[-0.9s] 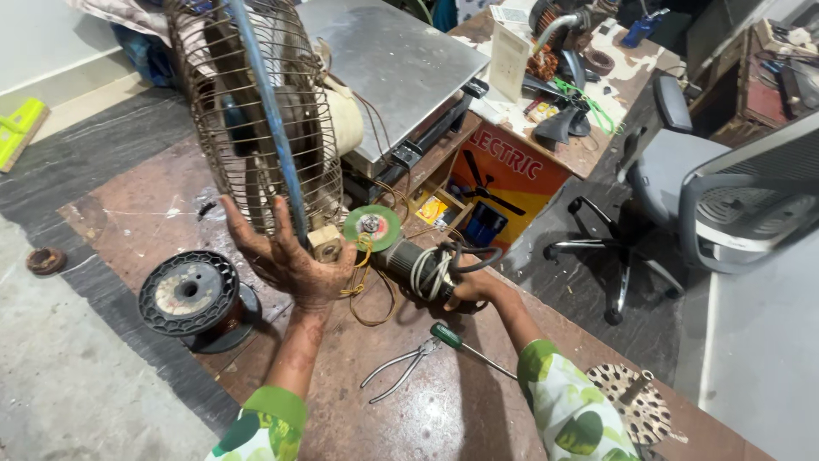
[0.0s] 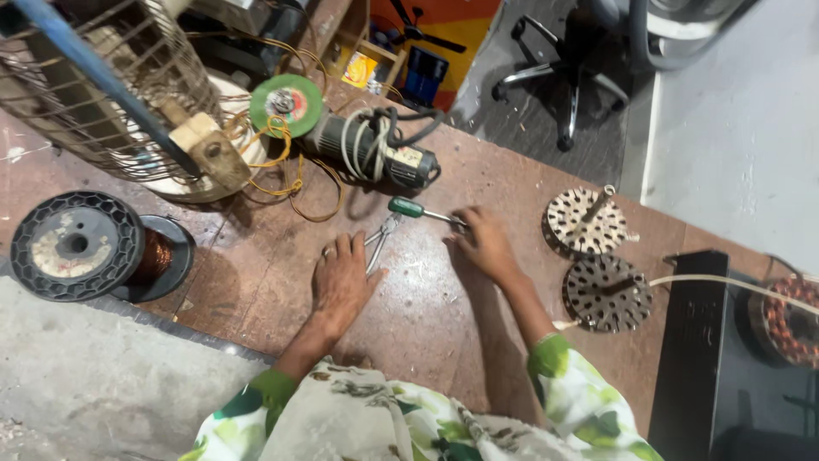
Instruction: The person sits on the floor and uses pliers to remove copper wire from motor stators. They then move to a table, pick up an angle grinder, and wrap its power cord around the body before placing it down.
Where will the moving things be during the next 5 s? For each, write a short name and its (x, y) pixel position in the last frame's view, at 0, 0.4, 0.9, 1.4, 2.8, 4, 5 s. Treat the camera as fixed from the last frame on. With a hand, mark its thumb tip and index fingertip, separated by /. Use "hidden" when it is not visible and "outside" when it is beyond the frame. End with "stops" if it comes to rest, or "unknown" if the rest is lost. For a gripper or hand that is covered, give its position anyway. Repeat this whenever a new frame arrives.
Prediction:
metal pliers: (380, 239) (380, 255) (430, 281) (486, 324) (713, 406) stops
green-handled screwdriver: (427, 214) (440, 244) (442, 258) (477, 309) (716, 383) stops
left hand: (383, 272)/(359, 235) (390, 268)/(370, 255) (434, 246)/(438, 265) (467, 296)/(461, 295) (530, 206)/(536, 177) (386, 185)/(505, 148) (349, 236)/(441, 193)
right hand: (454, 238)/(457, 215) (450, 269)/(452, 262) (431, 279)/(437, 276) (486, 344)/(490, 327) (700, 358)/(624, 268) (779, 354)/(715, 254) (715, 394)/(660, 300)

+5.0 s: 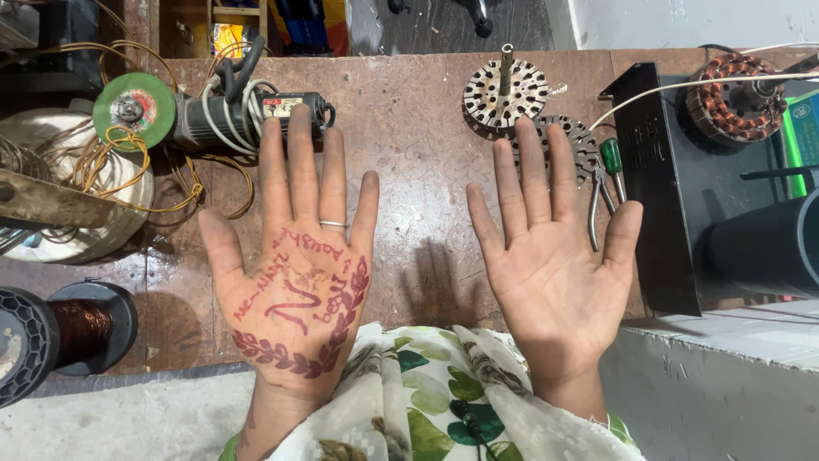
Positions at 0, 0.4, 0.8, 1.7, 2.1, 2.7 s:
left hand: (191, 208)/(271, 116) (189, 209)/(266, 114) (193, 207)/(259, 115) (196, 205)/(265, 116) (216, 202)/(298, 120) (157, 222)/(247, 121)
right hand: (642, 197)/(558, 127) (655, 202)/(570, 128) (670, 206)/(586, 124) (688, 211)/(604, 120) (685, 224)/(592, 133) (698, 227)/(598, 134)

